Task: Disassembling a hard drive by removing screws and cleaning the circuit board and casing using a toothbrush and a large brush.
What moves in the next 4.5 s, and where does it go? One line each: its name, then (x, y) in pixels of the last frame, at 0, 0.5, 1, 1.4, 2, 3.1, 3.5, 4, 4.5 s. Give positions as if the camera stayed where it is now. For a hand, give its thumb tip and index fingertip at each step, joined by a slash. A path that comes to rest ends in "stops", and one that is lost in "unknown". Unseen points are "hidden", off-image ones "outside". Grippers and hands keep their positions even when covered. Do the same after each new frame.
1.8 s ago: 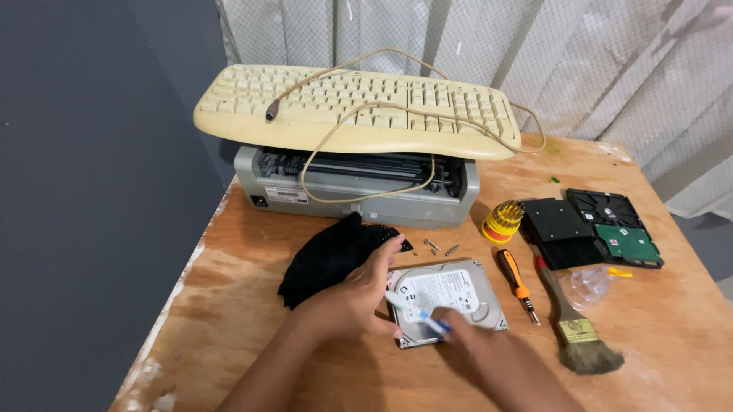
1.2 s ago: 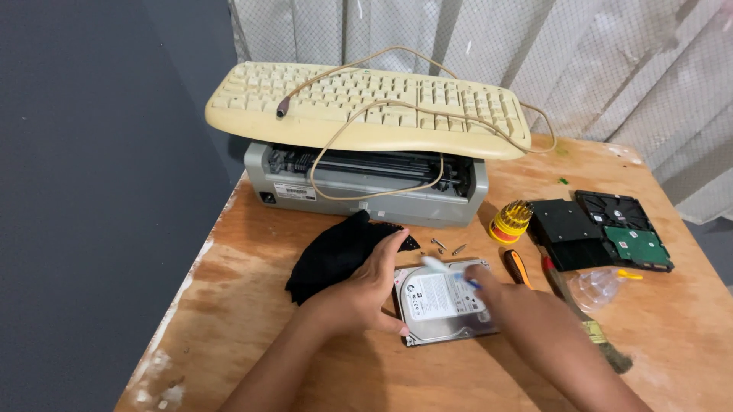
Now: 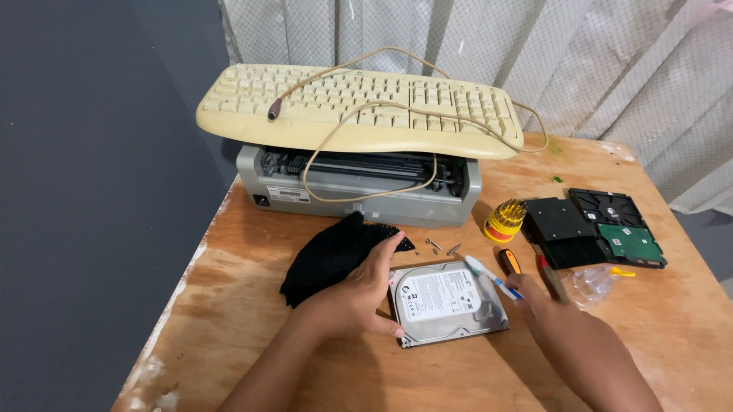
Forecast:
silver and black hard drive: (449, 302) (448, 303) (450, 303) (470, 304) (500, 272) (466, 271) (465, 272) (465, 275) (468, 278)
blue and white toothbrush: (507, 290) (527, 301) (535, 327) (571, 332) (693, 308) (618, 272) (557, 288) (538, 333) (538, 333)
large paintbrush with red-tipped handle: (553, 283) (553, 283) (553, 283) (553, 283) (553, 283) (553, 283) (553, 283) (557, 285) (572, 312)
left hand: (403, 339)/(400, 236) (406, 341)/(400, 236) (406, 342)/(404, 241) (466, 355)/(465, 255) (494, 334)/(475, 227) (503, 323)/(424, 223) (503, 318)/(424, 226) (504, 321)/(424, 226) (505, 326)/(427, 229)
right hand: (525, 307)/(514, 289) (538, 317)/(533, 300) (550, 356)/(537, 327) (544, 334)/(530, 307) (544, 304)/(565, 315) (572, 290)/(551, 273) (547, 320)/(525, 278) (576, 309)/(576, 304) (566, 321)/(577, 309)

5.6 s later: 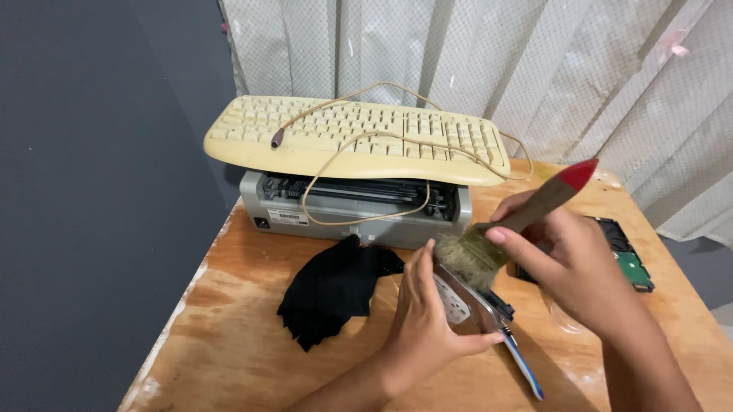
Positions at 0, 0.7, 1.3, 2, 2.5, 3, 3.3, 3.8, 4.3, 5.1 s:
silver and black hard drive: (470, 303) (467, 298) (484, 315) (476, 308) (446, 305) (441, 300) (441, 298) (449, 298) (450, 299) (461, 304)
large paintbrush with red-tipped handle: (510, 228) (551, 247) (514, 224) (554, 252) (594, 271) (524, 270) (515, 273) (541, 268) (531, 266) (577, 258)
left hand: (501, 340)/(428, 244) (503, 341)/(431, 246) (508, 356)/(443, 256) (495, 363)/(447, 251) (447, 351)/(431, 233) (424, 339)/(424, 233) (425, 335)/(428, 231) (429, 332)/(437, 236) (431, 332)/(437, 237) (430, 295)/(434, 240)
right hand: (499, 235)/(500, 227) (530, 244)/(530, 245) (503, 225)/(505, 223) (540, 249)/(539, 253) (578, 271)/(578, 259) (498, 278)/(503, 264) (492, 279)/(498, 269) (514, 270)/(523, 259) (508, 268)/(515, 257) (572, 249)/(565, 247)

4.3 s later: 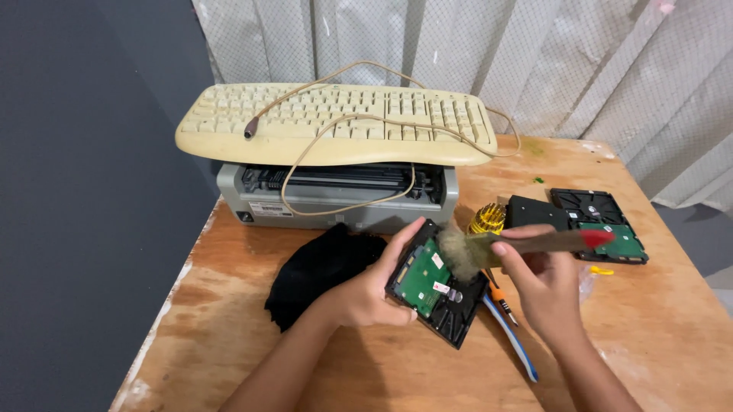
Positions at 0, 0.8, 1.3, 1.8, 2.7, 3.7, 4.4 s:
silver and black hard drive: (438, 284) (450, 287) (430, 263) (429, 266) (433, 268) (422, 266) (435, 270)
large paintbrush with red-tipped handle: (519, 246) (564, 234) (570, 243) (524, 249) (591, 245) (512, 251) (560, 243)
left hand: (418, 318)/(422, 221) (418, 280)/(421, 223) (390, 274)/(380, 216) (397, 282)/(391, 220) (387, 283)/(381, 219) (400, 281)/(395, 222) (397, 279)/(386, 217)
right hand: (497, 248)/(504, 237) (563, 225)/(556, 224) (560, 235)/(556, 238) (510, 245)/(512, 240) (588, 233)/(611, 225) (498, 249)/(509, 243) (571, 228)/(585, 222)

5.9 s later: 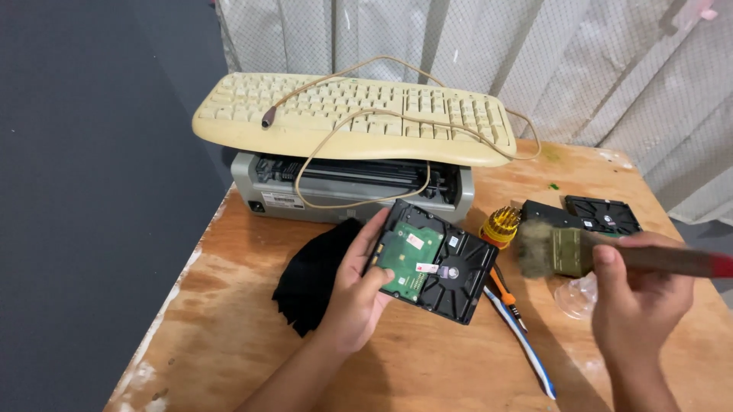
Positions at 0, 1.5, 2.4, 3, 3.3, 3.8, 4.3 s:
silver and black hard drive: (434, 262) (427, 263) (422, 252) (420, 256) (422, 250) (424, 257) (446, 294)
large paintbrush with red-tipped handle: (609, 253) (532, 268) (499, 293) (509, 286) (481, 307) (493, 299) (491, 275)
left hand: (392, 274)/(386, 213) (385, 266)/(378, 212) (379, 261)/(369, 212) (378, 258)/(367, 213) (380, 260)/(369, 213) (385, 265)/(376, 212) (409, 287)/(409, 230)
right hand: (606, 248)/(627, 249) (534, 275)/(525, 261) (509, 307)/(497, 289) (505, 299)/(505, 286) (488, 316)/(483, 301) (497, 313)/(494, 295) (503, 290)/(500, 265)

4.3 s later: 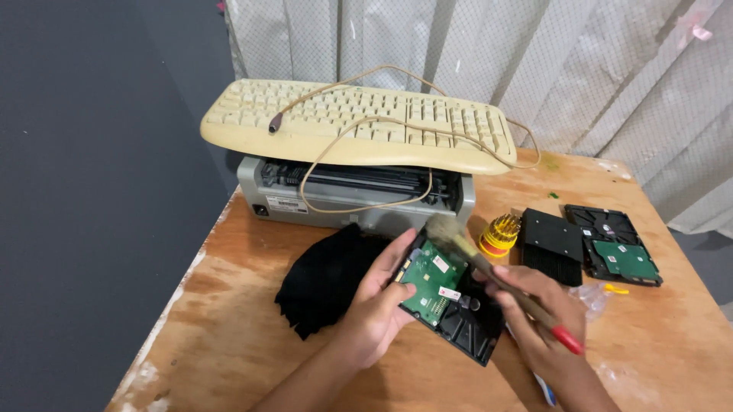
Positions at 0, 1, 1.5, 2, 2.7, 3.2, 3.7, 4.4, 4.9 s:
silver and black hard drive: (450, 296) (438, 277) (433, 268) (429, 263) (418, 252) (431, 266) (439, 285) (435, 321) (440, 328)
large paintbrush with red-tipped handle: (495, 278) (506, 280) (530, 269) (499, 293) (539, 278) (611, 332) (556, 354) (563, 352) (563, 352)
orange and black screwdriver: (507, 301) (507, 301) (507, 301) (507, 301) (507, 301) (507, 301) (507, 301) (510, 292) (562, 251)
small metal screwdriver bit: (527, 331) (527, 331) (527, 331) (527, 331) (527, 331) (527, 331) hidden hidden (511, 287)
left hand: (413, 288)/(414, 233) (402, 275)/(394, 225) (396, 270)/(387, 220) (390, 264)/(379, 217) (378, 259)/(367, 210) (391, 266)/(382, 220) (405, 275)/(400, 228) (398, 309)/(392, 269) (411, 331)/(402, 280)
right hand: (506, 293)/(504, 268) (510, 288)/(509, 270) (533, 271)/(527, 262) (511, 294)/(504, 285) (545, 288)/(540, 283) (592, 284)/(606, 285) (528, 309)/(556, 311) (505, 287)/(507, 268) (553, 254)/(559, 254)

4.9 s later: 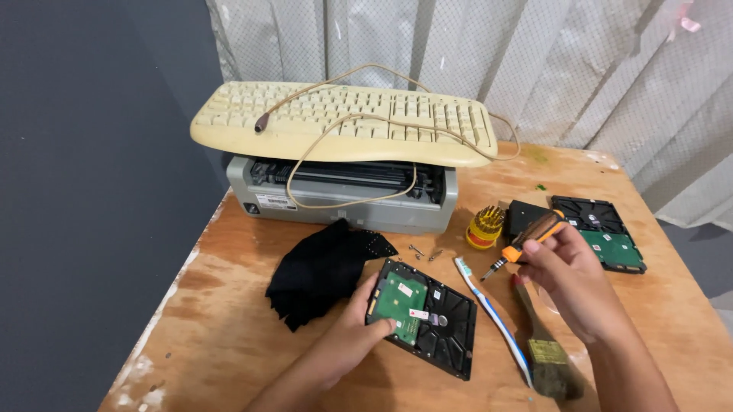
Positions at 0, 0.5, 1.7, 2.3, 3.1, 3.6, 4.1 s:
silver and black hard drive: (424, 319) (429, 327) (433, 332) stops
orange and black screwdriver: (528, 238) (535, 240) (595, 229) (670, 228) (663, 228) (660, 229) (656, 230)
small metal screwdriver bit: (486, 276) (494, 273) (470, 235) hidden hidden hidden hidden
left hand: (391, 321)/(385, 273) (414, 338)/(379, 273) (460, 233)/(463, 231) (463, 211)/(489, 208) (463, 205)/(493, 207) (485, 204)/(511, 219) (516, 219)/(520, 228)
right hand: (529, 243)/(535, 243) (538, 244)/(546, 246) (592, 235)/(603, 217) (657, 230)/(669, 223) (651, 231)/(664, 224) (648, 233)/(661, 224) (644, 234)/(655, 226)

